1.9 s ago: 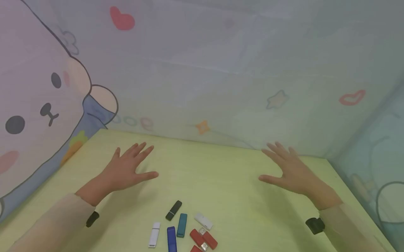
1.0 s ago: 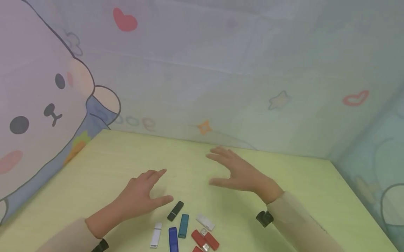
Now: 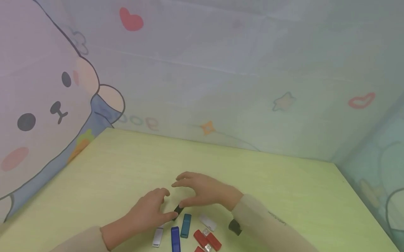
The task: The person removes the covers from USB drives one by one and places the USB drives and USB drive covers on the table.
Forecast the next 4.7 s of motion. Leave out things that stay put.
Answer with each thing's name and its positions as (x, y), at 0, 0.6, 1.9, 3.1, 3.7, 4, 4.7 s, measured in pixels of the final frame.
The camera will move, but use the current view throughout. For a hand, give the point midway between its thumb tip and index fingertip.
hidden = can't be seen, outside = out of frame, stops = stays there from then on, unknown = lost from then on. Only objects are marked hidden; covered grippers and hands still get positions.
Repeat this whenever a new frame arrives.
black USB drive: (179, 209) (180, 207) (180, 207) (209, 213) (215, 230) stops
black USB cap: (174, 218) (174, 214) (172, 211) (196, 213) (201, 228) stops
left hand: (174, 201) (175, 206) (172, 210) (199, 213) (206, 227) (206, 230) (206, 231)
right hand: (177, 191) (177, 200) (177, 207) (201, 212) (206, 228) (208, 230) (207, 232)

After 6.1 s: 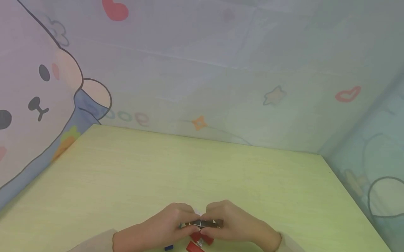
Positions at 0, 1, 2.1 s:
black USB drive: (210, 224) (210, 219) (205, 161)
black USB cap: (196, 223) (195, 218) (181, 165)
left hand: (202, 220) (200, 216) (184, 167)
right hand: (199, 223) (201, 217) (200, 164)

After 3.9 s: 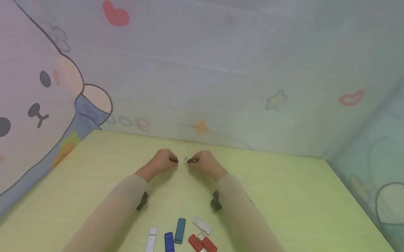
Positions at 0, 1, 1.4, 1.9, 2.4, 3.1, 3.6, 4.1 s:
left hand: (177, 160) (177, 165) (177, 166) (173, 165) (176, 158) (183, 163) (194, 186) (200, 206)
right hand: (189, 162) (188, 166) (188, 167) (188, 165) (192, 156) (199, 167) (203, 193) (205, 210)

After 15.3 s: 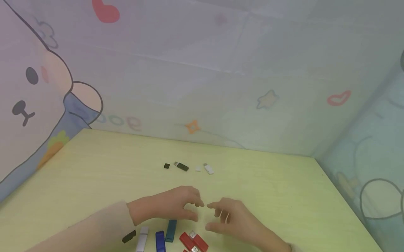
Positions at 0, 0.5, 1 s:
left hand: (199, 208) (197, 220) (196, 225)
right hand: (205, 211) (199, 225) (198, 232)

